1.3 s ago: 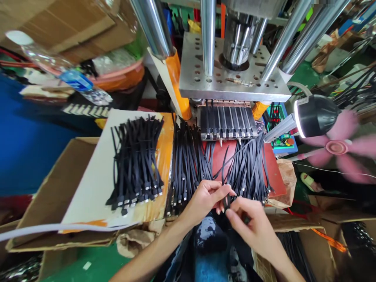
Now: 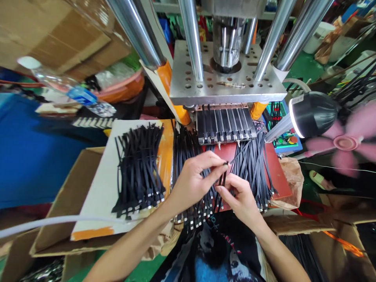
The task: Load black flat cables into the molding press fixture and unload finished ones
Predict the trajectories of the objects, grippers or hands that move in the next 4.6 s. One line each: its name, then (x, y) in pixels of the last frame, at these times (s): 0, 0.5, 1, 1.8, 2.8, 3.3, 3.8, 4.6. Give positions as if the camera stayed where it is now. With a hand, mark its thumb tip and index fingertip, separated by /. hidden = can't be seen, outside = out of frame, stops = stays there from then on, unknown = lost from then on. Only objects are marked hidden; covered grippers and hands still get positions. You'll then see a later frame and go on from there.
black flat cable: (220, 186) (218, 128) (217, 126) (219, 133) (214, 124) stops
black flat cable: (224, 183) (224, 130) (221, 124) (222, 131) (219, 124) stops
black flat cable: hidden hidden hidden hidden (214, 193) (229, 203) (235, 188) (224, 175)
black flat cable: hidden hidden hidden hidden (231, 173) (235, 200) (240, 188) (229, 175)
left hand: (226, 162)/(226, 168) (209, 116)/(208, 109) (215, 145)/(223, 137) (221, 118)/(219, 111) (221, 183)/(219, 194) (233, 198)/(227, 211) (240, 182)/(241, 184) (234, 150)/(230, 156)
right hand: (215, 189)/(224, 201) (219, 129)/(230, 137) (214, 117)/(219, 122) (225, 109)/(220, 108) (233, 193)/(225, 192) (236, 219)/(233, 215) (234, 192)/(234, 203) (215, 199)/(223, 209)

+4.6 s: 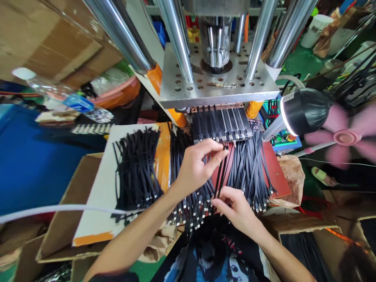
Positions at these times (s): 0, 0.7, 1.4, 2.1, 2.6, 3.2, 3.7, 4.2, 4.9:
black flat cable: (220, 176) (225, 123) (227, 122) (220, 123) (220, 123) (220, 123) (220, 123) (220, 123) hidden
black flat cable: (224, 176) (230, 124) (233, 119) (226, 122) (226, 122) (226, 122) (226, 122) (226, 122) hidden
black flat cable: hidden hidden hidden hidden (204, 176) (227, 210) (237, 206) (238, 193) (237, 127)
black flat cable: hidden hidden hidden hidden (230, 172) (240, 203) (247, 192) (244, 191) (242, 126)
left hand: (228, 151)/(224, 157) (224, 145)/(230, 135) (234, 144)/(231, 127) (213, 149)/(209, 154) (202, 170)/(200, 179) (232, 209)/(232, 222) (243, 212)/(239, 212) (250, 184)/(246, 193) (232, 114)/(231, 119)
right hand: (211, 201)/(220, 210) (220, 118)/(232, 124) (239, 125)/(229, 122) (232, 144)/(229, 142) (226, 175)/(228, 176) (238, 221)/(236, 223) (239, 198)/(245, 210) (241, 194)/(236, 203) (245, 140)/(255, 149)

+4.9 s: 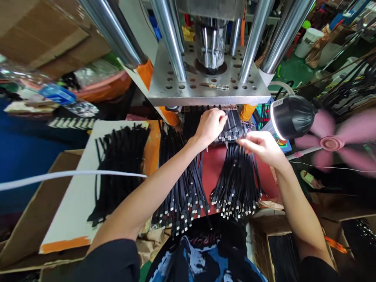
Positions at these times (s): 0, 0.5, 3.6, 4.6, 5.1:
left hand: (225, 117)/(224, 122) (228, 146)/(232, 135) (188, 225)/(187, 234) (181, 227)/(191, 241) (179, 226)/(190, 238)
right hand: (236, 143)/(246, 152) (227, 114)/(235, 122) (268, 198)/(269, 206) (262, 165)/(259, 166) (262, 165)/(260, 167)

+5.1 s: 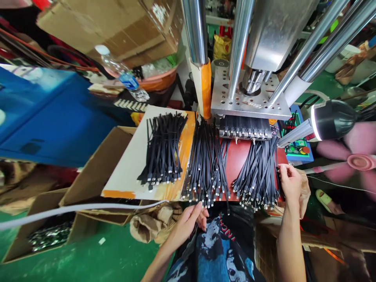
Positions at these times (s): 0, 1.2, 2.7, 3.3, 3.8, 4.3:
left hand: (203, 202)/(207, 217) (183, 186)/(183, 206) (163, 215)/(167, 227) (206, 186)/(200, 203) (201, 190)/(195, 211) unknown

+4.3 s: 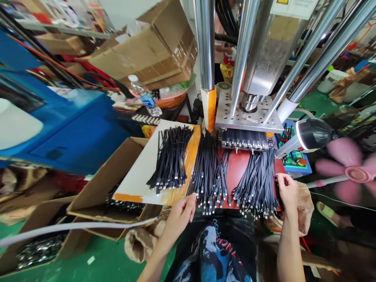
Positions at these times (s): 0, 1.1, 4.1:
bunch of black flat cables: (244, 139) (244, 139) (224, 212)
right hand: (279, 175)/(276, 176) (279, 174)/(276, 177) (248, 206)/(228, 200)

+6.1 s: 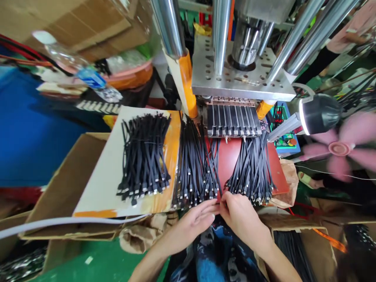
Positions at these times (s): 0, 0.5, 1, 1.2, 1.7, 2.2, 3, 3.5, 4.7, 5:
black flat cable: (217, 174) (219, 181) (216, 209) (224, 179) (249, 194) (241, 195) (227, 184) (217, 158) (216, 121) (215, 119)
black flat cable: hidden hidden hidden (269, 168) (256, 184) (250, 185) (232, 184) (221, 158) (221, 121) (221, 119)
left hand: (214, 213)/(219, 200) (220, 222)/(221, 205) (217, 200)/(225, 206) (231, 192)/(235, 203) (254, 181)/(256, 183) (241, 207)/(244, 207) (242, 174)/(236, 182) (218, 121)/(217, 124) (216, 142)/(220, 129) (219, 141)/(220, 123)
right hand: (226, 200)/(224, 203) (226, 208)/(226, 211) unknown

